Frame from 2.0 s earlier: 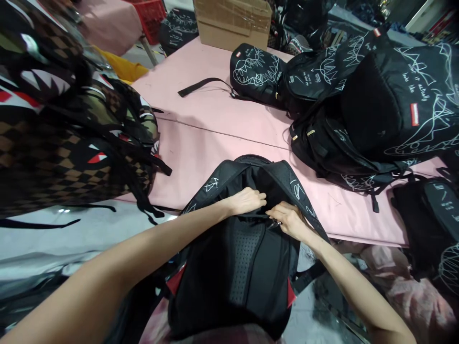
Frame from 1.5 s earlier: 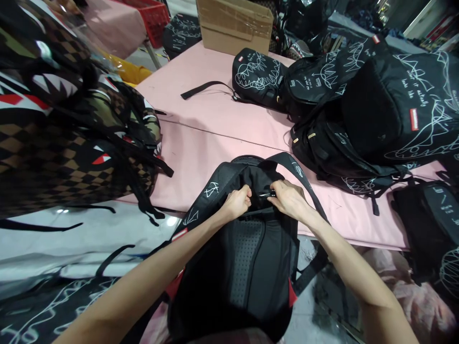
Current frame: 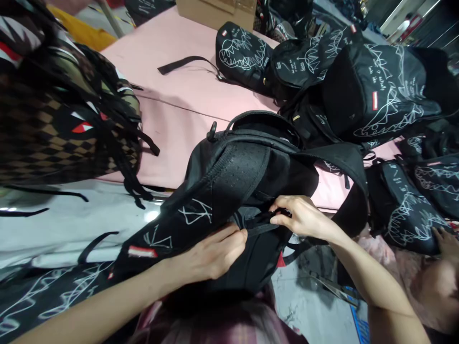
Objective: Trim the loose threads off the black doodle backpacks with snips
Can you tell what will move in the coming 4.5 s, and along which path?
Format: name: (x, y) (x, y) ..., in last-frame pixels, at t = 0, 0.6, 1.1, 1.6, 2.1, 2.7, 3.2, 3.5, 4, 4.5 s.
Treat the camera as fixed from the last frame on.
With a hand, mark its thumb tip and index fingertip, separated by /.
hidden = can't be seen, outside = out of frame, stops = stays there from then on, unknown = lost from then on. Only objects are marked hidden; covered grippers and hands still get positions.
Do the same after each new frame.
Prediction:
black doodle backpack: (240, 220) (236, 231) (233, 241) (234, 236) (236, 229) (232, 219) (236, 217) (237, 215) (239, 214) (237, 210)
small black thread snips: (281, 212) (283, 215) hidden hidden hidden hidden (271, 198) (271, 193) (282, 219) (268, 202)
left hand: (235, 244)/(245, 244) (238, 248)/(249, 251) (245, 234)/(247, 233) (256, 206)/(248, 205) (243, 191)/(244, 194) (247, 208)/(236, 220) (249, 178)/(248, 178) (253, 171)/(250, 177) (211, 164)/(207, 164) (236, 192)/(229, 201)
right hand: (270, 219)/(268, 213) (270, 221)/(270, 217) (267, 204)/(266, 205) (269, 192)/(270, 197) (259, 199)/(262, 202) (267, 187)/(264, 176) (268, 192)/(262, 193) (268, 189)/(263, 190) (283, 198)/(278, 187) (260, 198)/(260, 201)

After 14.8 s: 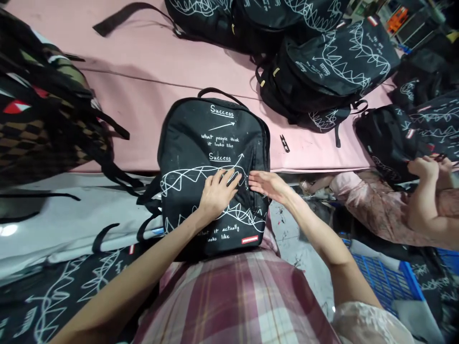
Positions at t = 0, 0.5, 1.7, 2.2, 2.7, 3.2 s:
black doodle backpack: (214, 177) (216, 174) (219, 180) (217, 180) (217, 185) (221, 188)
left hand: (236, 187)/(242, 175) (245, 223)/(251, 219) (249, 246)/(262, 239) (241, 226)/(255, 224) (177, 130)/(175, 127) (174, 135)/(175, 131)
right hand: (261, 174)/(255, 176) (260, 215)/(261, 214) (267, 148)/(265, 149) (262, 183)/(256, 181) (266, 139)/(261, 132) (269, 164)/(273, 167)

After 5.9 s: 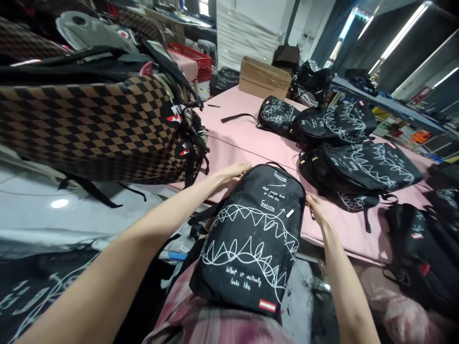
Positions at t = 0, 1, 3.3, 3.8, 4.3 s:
black doodle backpack: (252, 239) (255, 236) (253, 240) (252, 242) (240, 232)
small black thread snips: (311, 212) (311, 212) (307, 248) (318, 237) (291, 241)
right hand: (306, 197)/(303, 194) (273, 295)/(267, 301) (299, 245)/(297, 241) (306, 236)/(308, 239) (281, 238)/(284, 244)

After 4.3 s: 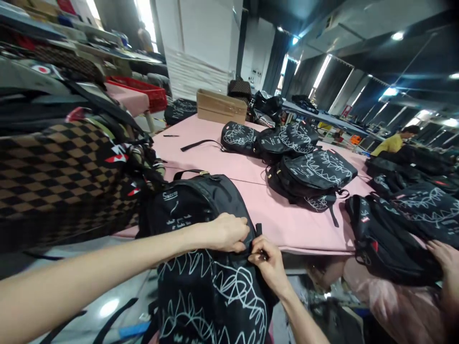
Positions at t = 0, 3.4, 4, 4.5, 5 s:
black doodle backpack: (208, 263) (213, 267) (209, 267) (210, 267) (247, 280)
small black thread snips: (261, 255) (257, 310) (248, 312) (249, 313) (304, 267)
left hand: (242, 245)/(240, 242) (174, 243)/(161, 254) (170, 252)/(158, 264) (172, 252)/(160, 265) (274, 242)/(265, 252)
right hand: (252, 256)/(255, 260) (261, 305)/(250, 284) (254, 314)/(242, 287) (253, 313)/(242, 288) (292, 262)/(285, 252)

